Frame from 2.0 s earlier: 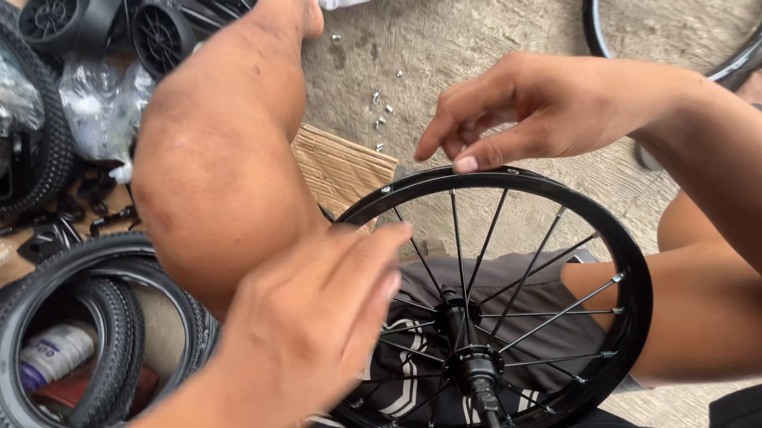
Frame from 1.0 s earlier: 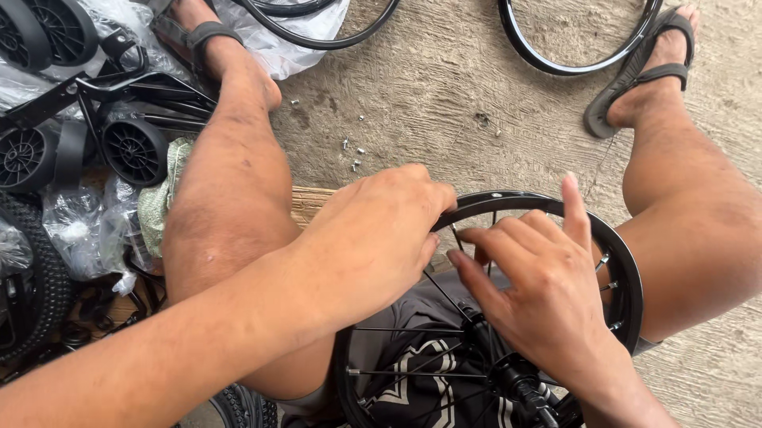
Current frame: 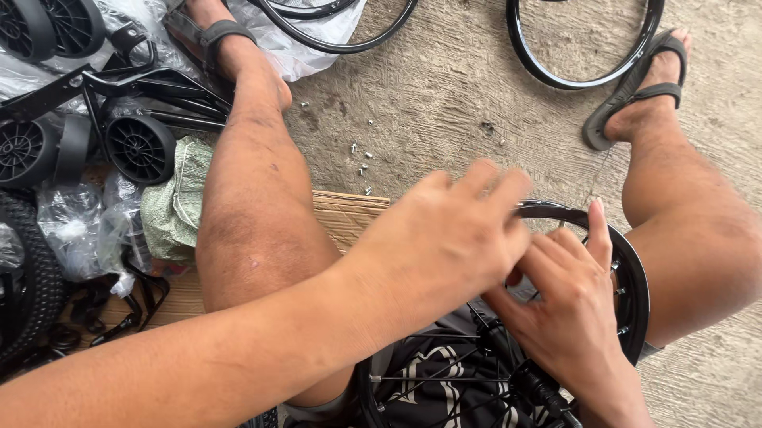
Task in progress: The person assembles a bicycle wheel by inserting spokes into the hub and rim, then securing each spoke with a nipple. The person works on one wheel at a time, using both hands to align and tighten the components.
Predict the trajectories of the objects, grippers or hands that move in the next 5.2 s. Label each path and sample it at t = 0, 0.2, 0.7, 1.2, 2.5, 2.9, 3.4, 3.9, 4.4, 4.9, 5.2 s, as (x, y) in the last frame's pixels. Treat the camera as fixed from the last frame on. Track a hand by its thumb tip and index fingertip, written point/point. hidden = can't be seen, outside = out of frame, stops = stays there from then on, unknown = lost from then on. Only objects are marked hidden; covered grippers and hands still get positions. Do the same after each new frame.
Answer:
left hand: (480, 247)/(484, 227) (474, 267)/(466, 241) (456, 279)/(445, 264) (446, 289)/(436, 272) (446, 267)/(440, 251) (452, 261)/(441, 248) (440, 268)/(431, 259) (455, 271)/(448, 262) (447, 266)/(436, 256) (456, 274)/(444, 266) (465, 259)/(451, 253)
right hand: (479, 276)/(512, 276) (486, 296)/(502, 285) (461, 304)/(475, 289) (459, 304)/(475, 291) (468, 297)/(487, 295) (468, 295)/(485, 292) (468, 297)/(486, 294) (468, 296)/(486, 292) (466, 294)/(486, 294) (478, 294)/(490, 288) (566, 231)/(581, 213)

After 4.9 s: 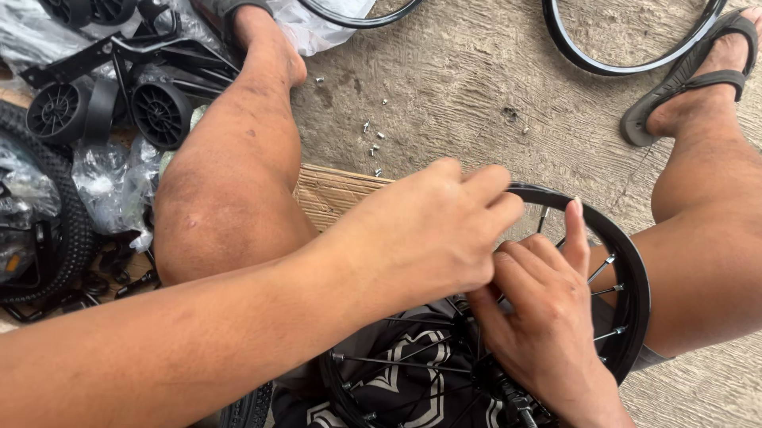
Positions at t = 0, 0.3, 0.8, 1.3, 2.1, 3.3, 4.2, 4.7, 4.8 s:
small black spoked bicycle wheel: (483, 326) (482, 328) (485, 335) (456, 331) (456, 334) (458, 335) (460, 336) (434, 327) (439, 329)
left hand: (446, 256)/(433, 246) (458, 241)/(443, 234) (486, 243)/(468, 230) (497, 294)/(491, 272) (462, 354)/(440, 335) (482, 315)/(491, 268) (474, 301)/(479, 306) (470, 271)/(459, 255) (479, 279)/(465, 264)
right hand: (470, 280)/(483, 275) (569, 218)/(588, 200) (573, 199)/(550, 196) (572, 212)/(544, 209) (577, 222)/(549, 216) (582, 220)/(555, 214) (543, 206)/(517, 185) (523, 205)/(492, 175) (464, 121)/(441, 117)

